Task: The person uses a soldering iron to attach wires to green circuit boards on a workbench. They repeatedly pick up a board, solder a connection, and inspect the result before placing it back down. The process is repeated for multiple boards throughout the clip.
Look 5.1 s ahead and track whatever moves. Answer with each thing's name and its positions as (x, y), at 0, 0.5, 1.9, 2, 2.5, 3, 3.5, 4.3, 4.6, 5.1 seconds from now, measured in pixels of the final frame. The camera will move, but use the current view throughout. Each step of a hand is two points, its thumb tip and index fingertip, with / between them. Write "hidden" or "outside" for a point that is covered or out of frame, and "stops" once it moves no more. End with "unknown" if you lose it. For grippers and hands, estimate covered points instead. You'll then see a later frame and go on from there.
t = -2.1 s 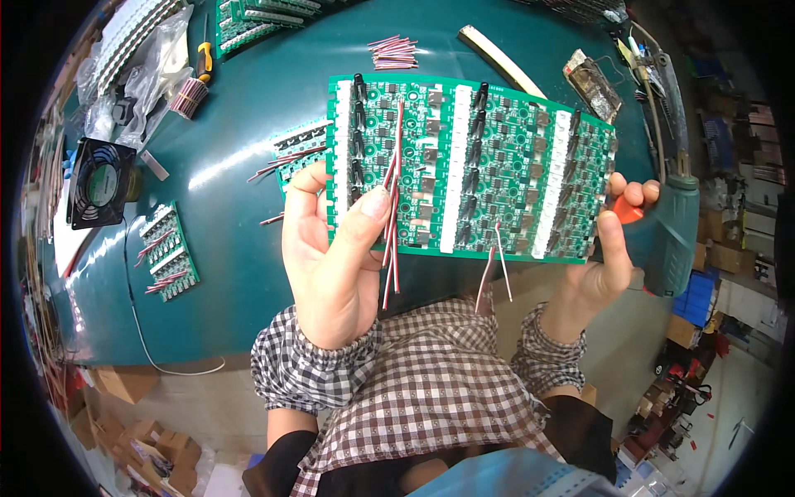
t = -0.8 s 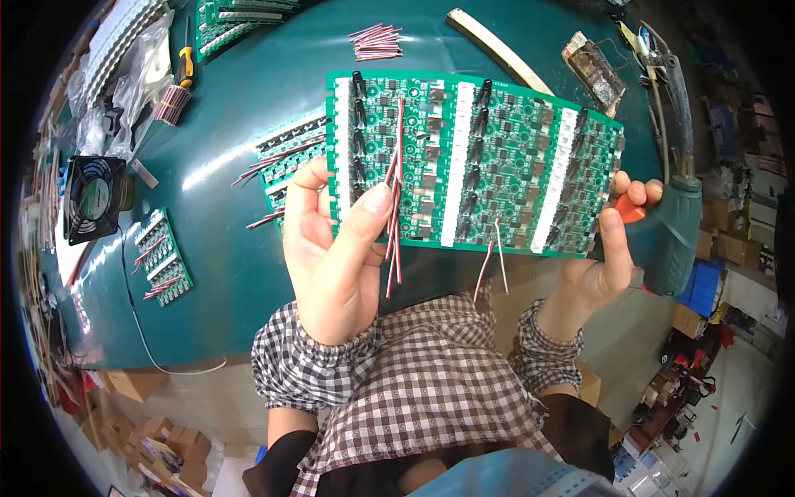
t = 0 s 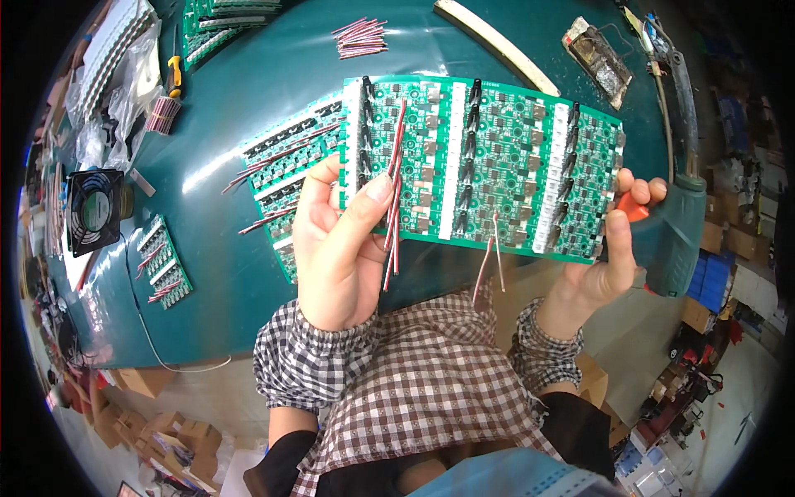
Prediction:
green circuit board panel with wires: (487, 166) (487, 165) (471, 172) (473, 178) (463, 179) (459, 179) (457, 179) (462, 178) (449, 180) (448, 128)
teal soldering gun with orange trigger: (684, 212) (679, 210) (642, 180) (633, 182) (626, 185) (623, 186) (622, 187) (624, 185) (610, 184) (562, 198)
left hand: (378, 187)/(356, 153) (379, 178)/(366, 144) (408, 171)/(368, 124) (403, 192)/(390, 148) (450, 262)/(456, 224) (435, 243)/(455, 217) (426, 247)/(452, 216) (378, 197)/(369, 159) (367, 182)/(349, 151) (373, 68)/(377, 50)
right hand: (609, 215)/(655, 183) (607, 217)/(651, 185) (570, 177)/(609, 156) (561, 180)/(601, 158) (557, 186)/(596, 164) (552, 188)/(595, 165) (550, 189)/(592, 166) (553, 188)/(592, 165) (541, 188)/(579, 164) (517, 195)/(540, 179)

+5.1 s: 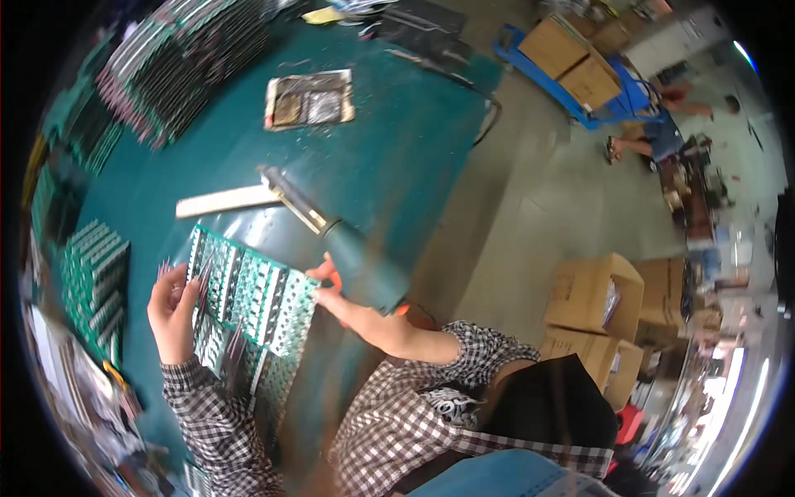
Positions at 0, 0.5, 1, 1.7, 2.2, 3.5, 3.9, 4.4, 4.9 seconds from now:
green circuit board panel with wires: (251, 288) (258, 283) (268, 282) (269, 275) (266, 289) (264, 292) (261, 291) (286, 289) (256, 292)
teal soldering gun with orange trigger: (355, 255) (361, 250) (368, 241) (375, 238) (342, 263) (363, 260) (369, 263) (360, 265) (372, 243)
left hand: (192, 285)/(186, 269) (203, 270)/(197, 253) (207, 270)/(201, 256) (208, 269)/(201, 254) (205, 273)/(198, 257) (213, 273)/(209, 259) (210, 274)/(206, 258) (212, 286)/(206, 267) (211, 309)/(198, 285)
right hand: (320, 291)/(324, 263) (331, 290)/(333, 259) (343, 276)/(338, 256) (346, 271)/(335, 259) (329, 303)/(323, 281) (355, 301)/(339, 266) (356, 301)/(340, 273) (348, 306)/(343, 282) (359, 276)/(342, 269)

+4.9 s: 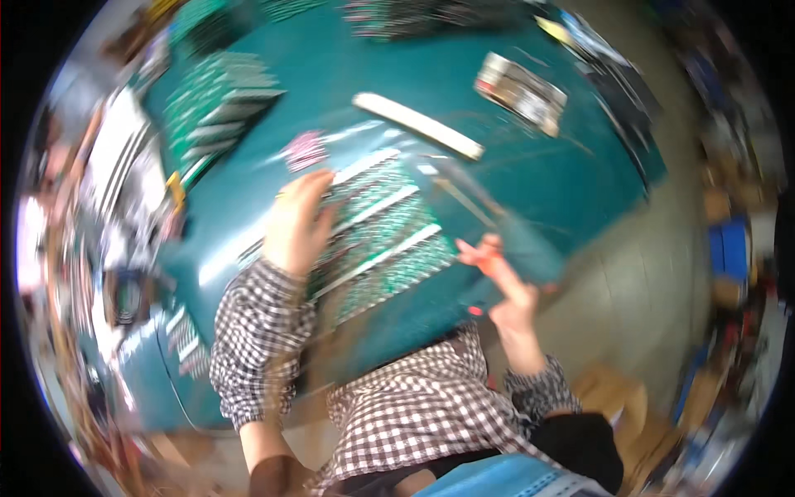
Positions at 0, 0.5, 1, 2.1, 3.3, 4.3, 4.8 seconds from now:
teal soldering gun with orange trigger: (522, 242) (510, 247) (513, 238) (638, 157) (625, 157) (639, 177) (617, 155)
left hand: (333, 207)/(336, 179) (344, 245)/(352, 227) (345, 239)/(355, 227) (379, 276)/(374, 266) stops
right hand: (495, 262)/(481, 248) (496, 271)/(475, 255) (511, 258)/(486, 247) (616, 165)/(613, 158) (605, 167)/(603, 159) (626, 182)/(613, 182) (597, 163)/(597, 158)

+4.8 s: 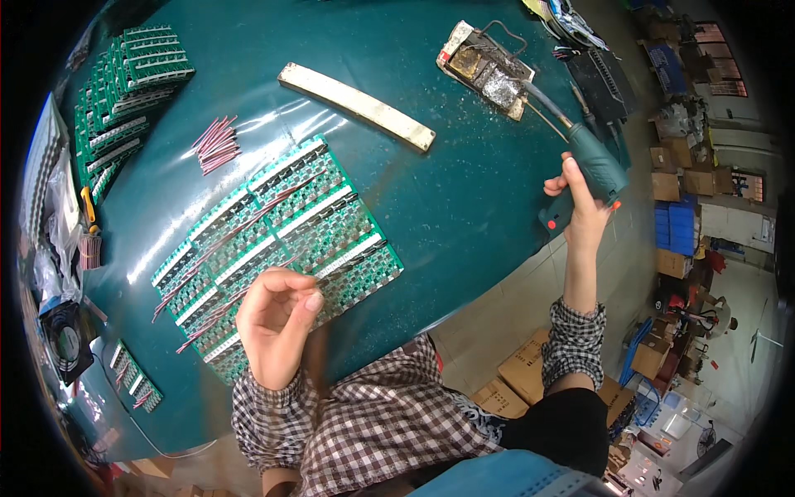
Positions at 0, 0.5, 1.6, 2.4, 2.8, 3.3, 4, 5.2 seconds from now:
teal soldering gun with orange trigger: (593, 154) (577, 156) (595, 168) (639, 213) (593, 162) (578, 155) (592, 224) (537, 275)
left hand: (315, 296)/(306, 283) (318, 299)/(307, 283) (308, 297)/(298, 281) (299, 300)/(290, 288) (300, 296)/(291, 283) (305, 301)/(295, 288) (314, 303)/(304, 290) (290, 304)/(279, 285)
right hand: (569, 161)/(568, 153) (555, 165)/(560, 156) (579, 182)/(579, 166) (601, 199)/(588, 184) (561, 161)/(565, 151) (550, 158)/(554, 151) (571, 227)/(558, 215) (523, 300)/(499, 269)

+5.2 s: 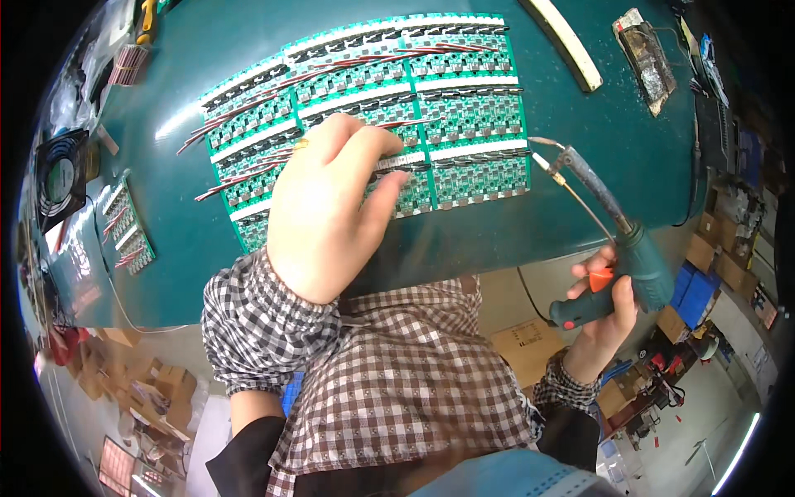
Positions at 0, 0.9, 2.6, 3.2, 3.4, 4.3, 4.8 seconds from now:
teal soldering gun with orange trigger: (642, 262) (619, 255) (601, 264) (599, 262) (599, 265) stops
left hand: (391, 177)/(394, 146) (419, 128)/(421, 120) (430, 131)/(433, 121) stops
right hand: (624, 279)/(607, 240) (582, 271)/(581, 234) (548, 273)/(566, 242) (546, 274)/(565, 238) (545, 274)/(564, 241) stops

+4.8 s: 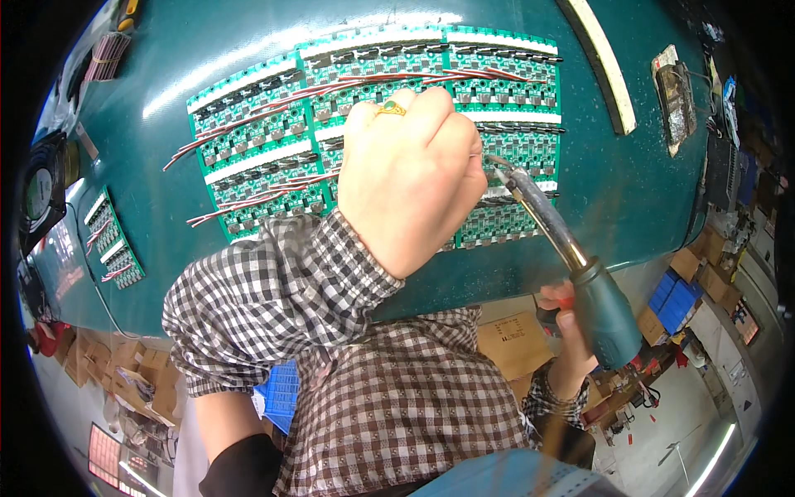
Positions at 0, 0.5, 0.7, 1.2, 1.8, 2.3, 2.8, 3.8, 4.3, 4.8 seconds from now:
right hand: (551, 309)/(568, 279) (552, 309)/(567, 282) (551, 308)/(567, 282) (548, 311)/(566, 286) (547, 309)/(563, 288) (548, 310)/(561, 294) (545, 310)/(559, 294) (565, 312)/(578, 278) (560, 311)/(577, 275) (550, 309)/(564, 289)

